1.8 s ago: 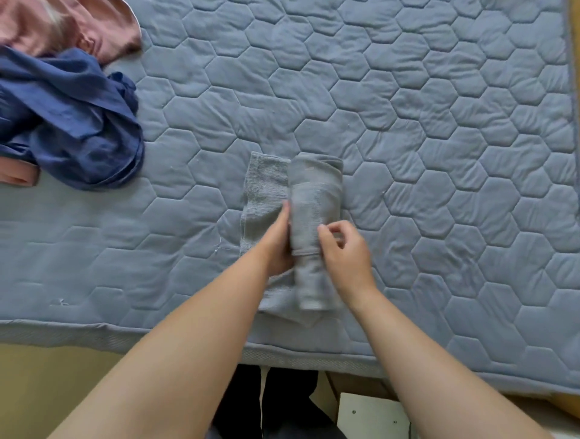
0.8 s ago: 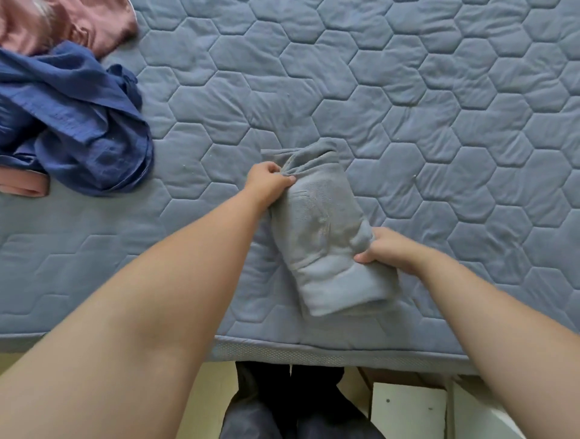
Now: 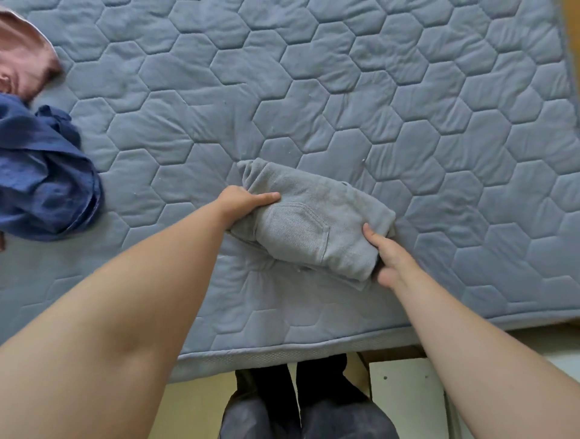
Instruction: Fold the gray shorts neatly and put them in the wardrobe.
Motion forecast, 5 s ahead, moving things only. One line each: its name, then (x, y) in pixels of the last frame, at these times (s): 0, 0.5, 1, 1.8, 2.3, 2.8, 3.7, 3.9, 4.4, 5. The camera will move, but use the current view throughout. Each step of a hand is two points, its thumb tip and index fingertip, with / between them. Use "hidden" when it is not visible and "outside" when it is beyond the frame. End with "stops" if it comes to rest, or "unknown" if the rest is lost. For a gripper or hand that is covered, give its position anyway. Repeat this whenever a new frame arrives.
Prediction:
gray shorts: (315, 221) (437, 241) hidden hidden hidden hidden hidden hidden hidden hidden
left hand: (283, 193)/(259, 199) (415, 211)/(400, 204) unknown
right hand: (355, 227)/(350, 232) outside unknown

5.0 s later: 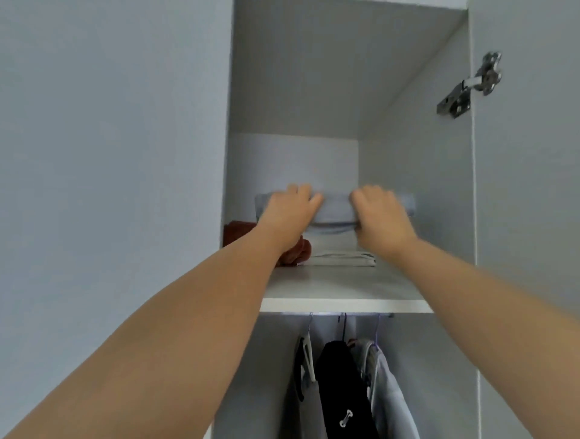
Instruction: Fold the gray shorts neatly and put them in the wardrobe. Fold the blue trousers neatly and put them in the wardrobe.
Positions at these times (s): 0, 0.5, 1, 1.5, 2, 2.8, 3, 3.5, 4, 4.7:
gray shorts: (335, 211) (337, 269) (338, 239) (342, 235) (422, 285) (422, 285) (422, 285) hidden hidden hidden
left hand: (292, 223)/(310, 199) (296, 286)/(310, 258) (320, 252)/(312, 245) (317, 255)/(311, 248) (309, 255)/(300, 240) (259, 259)/(261, 219) (160, 297)/(166, 230) unknown
right hand: (366, 228)/(359, 209) (376, 288)/(363, 272) (359, 263)/(353, 246) (346, 241)/(349, 244) (332, 237)/(337, 237) (312, 253)/(307, 240) (260, 295)/(254, 263) unknown

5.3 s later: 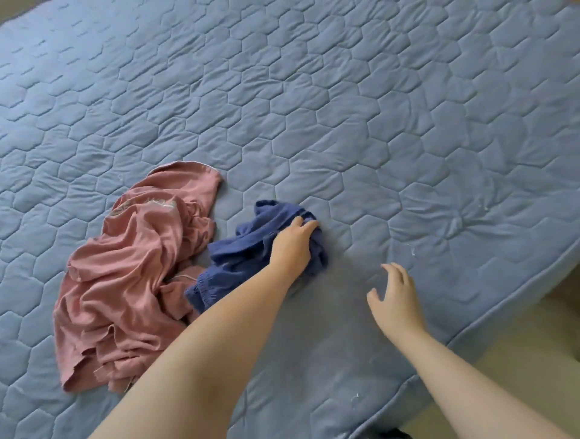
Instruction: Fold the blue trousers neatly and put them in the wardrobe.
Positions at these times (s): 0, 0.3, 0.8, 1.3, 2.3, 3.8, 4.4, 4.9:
blue trousers: (259, 253) (480, 222) (442, 225) (410, 246) (496, 231) outside hidden hidden
left hand: (307, 238)/(316, 218) (430, 234)/(436, 182) (418, 246)/(428, 208) (362, 275)/(390, 241) (552, 177)/outside unknown
right hand: (373, 292)/(384, 268) (479, 251)/(508, 228) (427, 245)/(460, 229) (408, 298)/(430, 277) outside unknown

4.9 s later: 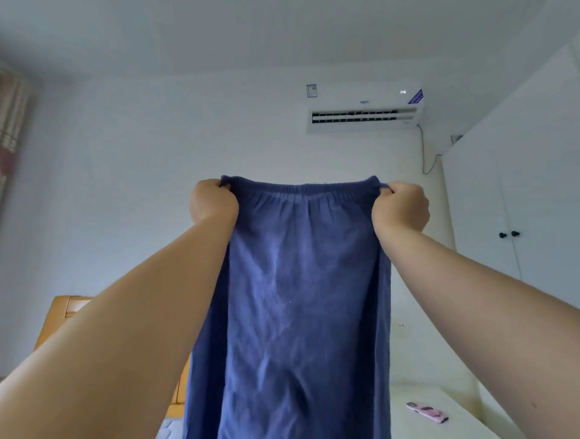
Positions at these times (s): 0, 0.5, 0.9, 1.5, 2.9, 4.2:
blue trousers: (297, 321) (298, 378) outside outside outside outside
left hand: (219, 184)/(228, 197) (223, 251)/(229, 262) (237, 329)/(241, 332) outside outside outside
right hand: (394, 188)/(380, 199) (358, 265)/(350, 273) (323, 333)/(320, 341) outside outside outside

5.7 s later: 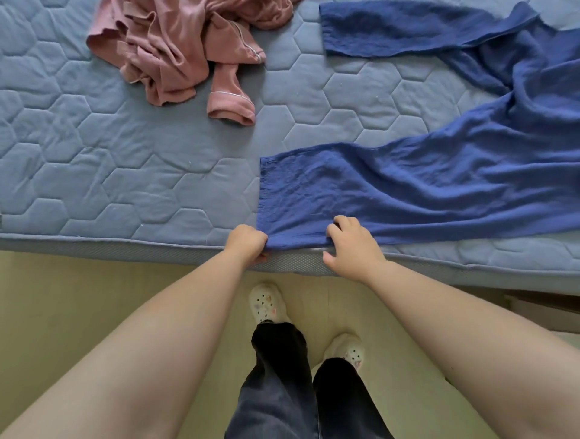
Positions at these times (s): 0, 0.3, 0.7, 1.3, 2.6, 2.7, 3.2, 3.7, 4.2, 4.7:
blue trousers: (485, 140) (483, 142) (483, 142) (464, 132) (517, 144) (516, 138) (500, 146) (525, 105) (501, 84) (511, 92)
left hand: (263, 239)/(264, 240) (296, 222)/(291, 194) (368, 197)/(380, 167) (526, 158)/(531, 132) (512, 185)/(522, 166) (495, 174)/(503, 155) (396, 68)/(392, 71) outside (348, 1)/(336, 13) (327, 57)/(320, 44)
right hand: (325, 251)/(332, 236) (346, 240)/(352, 229) (426, 188)/(436, 171) outside outside outside/(578, 146) (499, 68)/(497, 49) outside (454, 62)/(446, 55) (449, 97)/(439, 79)

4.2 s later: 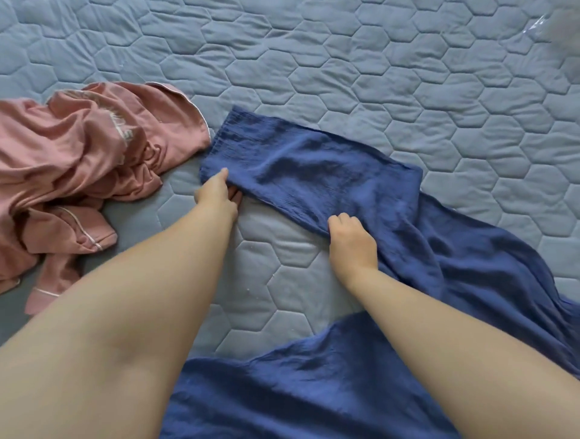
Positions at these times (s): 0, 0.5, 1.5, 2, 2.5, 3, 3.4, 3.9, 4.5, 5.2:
blue trousers: (399, 272) (390, 321) (343, 339) (342, 351) (342, 351) (388, 346) (385, 334) (366, 332) (386, 364) (357, 330)
left hand: (230, 169)/(225, 172) (167, 265)/(162, 246) (126, 296)/(126, 285) (156, 253)/(145, 214) (318, 289)/(327, 268) (384, 217)/(381, 215) (418, 261)/(418, 234) (465, 386)/(471, 364) outside (323, 378)/(320, 382)
right hand: (345, 242)/(336, 234) (329, 301)/(310, 287) (269, 346)/(260, 334) (231, 323)/(238, 288) (393, 283)/(403, 266) (509, 256)/(498, 259) (498, 268)/(507, 246) (571, 363)/outside outside (405, 416)/(414, 415)

